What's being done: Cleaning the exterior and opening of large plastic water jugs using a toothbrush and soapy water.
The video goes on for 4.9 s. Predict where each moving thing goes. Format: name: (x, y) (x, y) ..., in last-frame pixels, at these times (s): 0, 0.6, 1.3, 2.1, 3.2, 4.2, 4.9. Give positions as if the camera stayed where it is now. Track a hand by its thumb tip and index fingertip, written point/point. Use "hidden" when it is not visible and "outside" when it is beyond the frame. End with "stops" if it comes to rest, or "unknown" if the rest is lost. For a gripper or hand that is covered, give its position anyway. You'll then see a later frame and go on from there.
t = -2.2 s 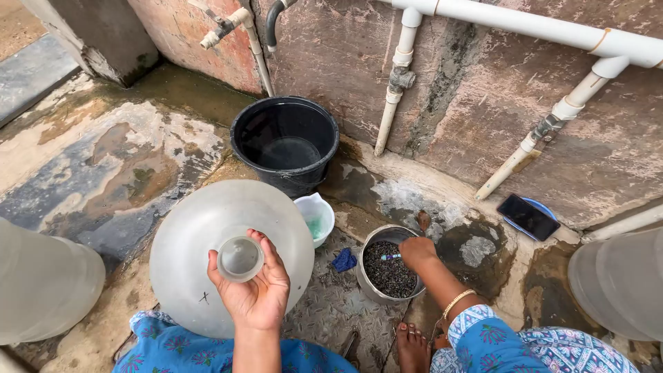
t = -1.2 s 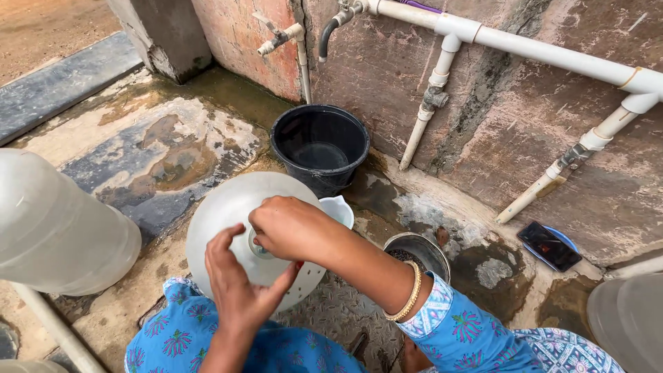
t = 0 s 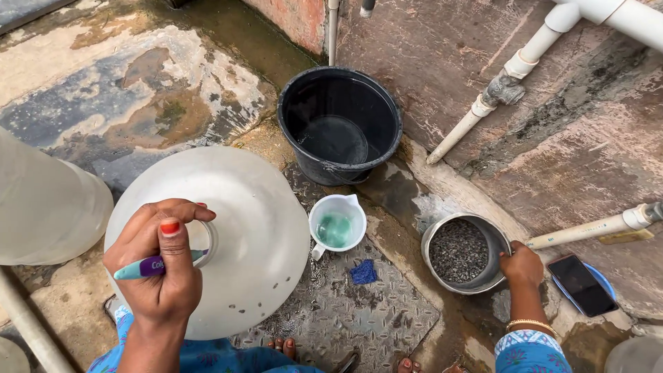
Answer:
large translucent water jug with an X mark: (209, 242) (195, 250) (284, 275) (335, 246) (319, 280) (338, 242) (385, 285)
purple and teal toothbrush: (155, 265) (176, 261) (276, 288) (281, 255) (371, 246) (422, 206) (465, 276)
metal pot of dark gravel: (464, 254) (503, 249) stops
white plastic mug of soapy water: (337, 224) (337, 224) (448, 307) (470, 314) stops
left hand: (174, 210)/(200, 213) (182, 213)/(211, 217) (305, 233)/(324, 231) (311, 201)/(324, 204) (395, 224)/(393, 227) (423, 246)/(400, 212) (464, 289)/(450, 250)
right hand: (501, 254)/(511, 246) (376, 234)/(392, 203) (431, 320)/(428, 308) (358, 304)/(343, 270) (404, 214)/(386, 164) (435, 179)/(427, 179) (501, 254)/(489, 246)

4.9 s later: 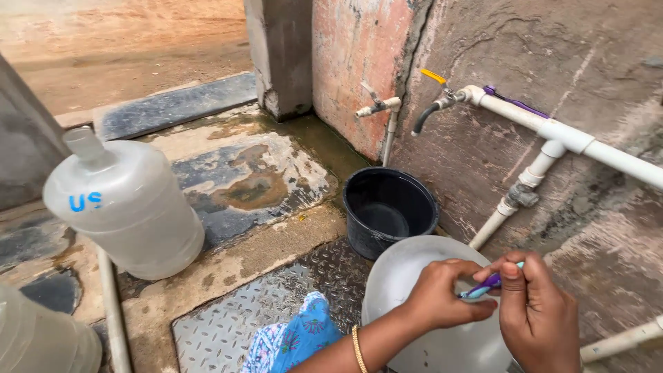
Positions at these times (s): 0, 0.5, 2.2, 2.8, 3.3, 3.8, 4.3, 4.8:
large translucent water jug with an X mark: (435, 306) (443, 302) (431, 298) (461, 298) (456, 303) (451, 304) (452, 292) (453, 306)
purple and teal toothbrush: (490, 282) (494, 268) (470, 264) (502, 261) (514, 288) (488, 248) (479, 266) (503, 290)
left hand: (492, 308)/(481, 284) (473, 295)/(475, 281) (473, 277)/(475, 279) (481, 288)/(481, 283) (476, 297)/(473, 273) (481, 288)/(467, 261) (489, 290)/(481, 255) (467, 309)/(462, 297)
right hand: (509, 264)/(503, 266) (500, 246)/(496, 247) unknown

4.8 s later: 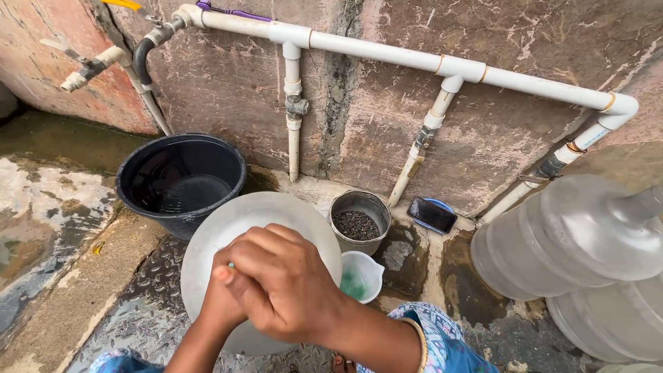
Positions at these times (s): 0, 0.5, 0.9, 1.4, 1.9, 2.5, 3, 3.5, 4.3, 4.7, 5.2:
large translucent water jug with an X mark: (261, 271) (252, 270) (258, 267) (257, 262) (255, 274) (256, 270) (251, 270) (235, 274) (257, 269) (248, 265) (243, 267)
purple and teal toothbrush: (230, 267) (256, 260) (237, 261) (230, 249) (248, 269) (268, 292) (211, 281) hidden hidden hidden (224, 280)
left hand: (273, 266)/(266, 257) (273, 276)/(268, 260) (280, 275)/(278, 254) (264, 246)/(258, 236) (270, 261)/(255, 256) (297, 298)/(287, 268) (294, 296)/(286, 267) (249, 276)/(245, 266) (254, 266)/(261, 257) (268, 288)/(268, 260) (265, 282)/(264, 265)
right hand: (224, 268)/(235, 270) (234, 257)/(230, 278) (226, 269)/(235, 288) (222, 250)/(228, 264) (230, 241)/(234, 262) (225, 320)/(237, 323) (207, 286)/(217, 302) (194, 284)/(204, 287) (206, 282)/(224, 282) (213, 276)/(218, 274) (211, 283)/(217, 277)

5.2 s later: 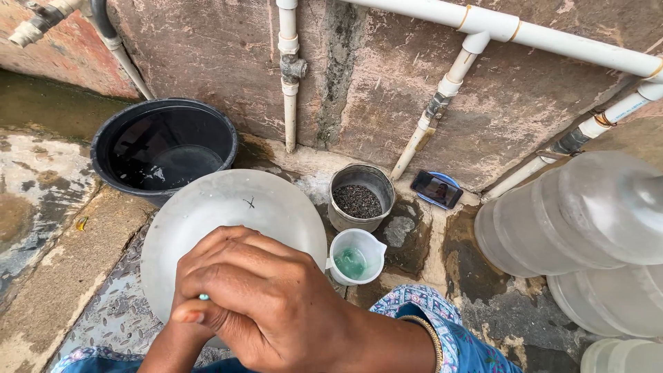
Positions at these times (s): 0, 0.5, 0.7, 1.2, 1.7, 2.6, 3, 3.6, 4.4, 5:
large translucent water jug with an X mark: (234, 257) (234, 262) (236, 266) (236, 262) (236, 259) (252, 254) (235, 260) (245, 252) (247, 251) (252, 252)
purple and teal toothbrush: (204, 297) (205, 296) (205, 296) (218, 275) (211, 260) hidden hidden hidden hidden hidden
left hand: (260, 275)/(259, 253) (252, 266)/(250, 255) (264, 284)/(262, 261) (271, 271)/(262, 253) (269, 259)/(258, 241) (263, 248)/(251, 230) (271, 254)/(259, 234) (268, 254)/(261, 238) (264, 254)/(253, 236) (276, 260)/(264, 238)
right hand: (185, 304)/(195, 292) (192, 293)/(201, 280) (202, 308)/(209, 301) (203, 290)/(219, 279) (210, 265)/(225, 262) (210, 257)/(219, 251) (210, 259)/(221, 255) (209, 282)/(221, 274) (207, 321)/(218, 311) (232, 297)/(235, 285)

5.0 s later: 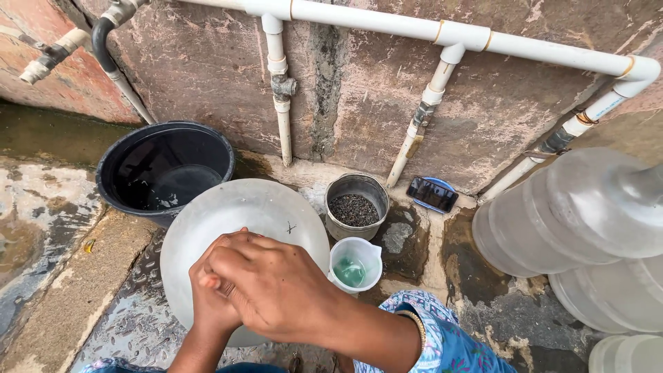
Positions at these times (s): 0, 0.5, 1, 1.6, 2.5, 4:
left hand: (268, 268)/(257, 249) (259, 270)/(255, 255) (271, 285)/(263, 268) (267, 279)/(259, 243) (268, 265)/(253, 238) (268, 271)/(263, 239)
right hand: (225, 299)/(227, 288) (222, 296)/(232, 284) (222, 261)/(232, 260) (227, 278)/(240, 274) (225, 294)/(235, 283) (215, 293)/(230, 282)

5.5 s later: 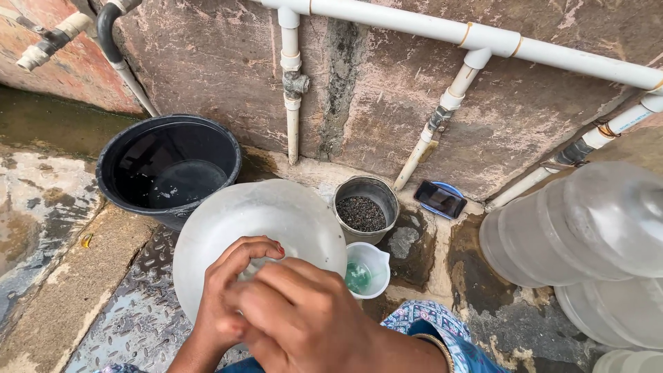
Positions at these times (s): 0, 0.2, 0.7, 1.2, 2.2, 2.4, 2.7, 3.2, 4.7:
purple and teal toothbrush: hidden (258, 288) (258, 297) (254, 298) (246, 301) (243, 303) (238, 305) (231, 309) (242, 301)
left hand: (288, 284)/(279, 255) (282, 281)/(277, 260) (287, 278)/(275, 255) (285, 281)/(272, 256) (270, 277)/(281, 250) (274, 265)/(278, 248) (273, 272)/(277, 247) (270, 269)/(276, 251) (267, 280)/(270, 257)
right hand: (227, 327)/(247, 311) (221, 334)/(247, 323) (220, 344)/(241, 331) (219, 303)/(239, 289) (240, 349)/(253, 333) (214, 319)/(232, 309) (217, 320)/(240, 309) (210, 322)/(232, 310) (228, 336)/(235, 324)

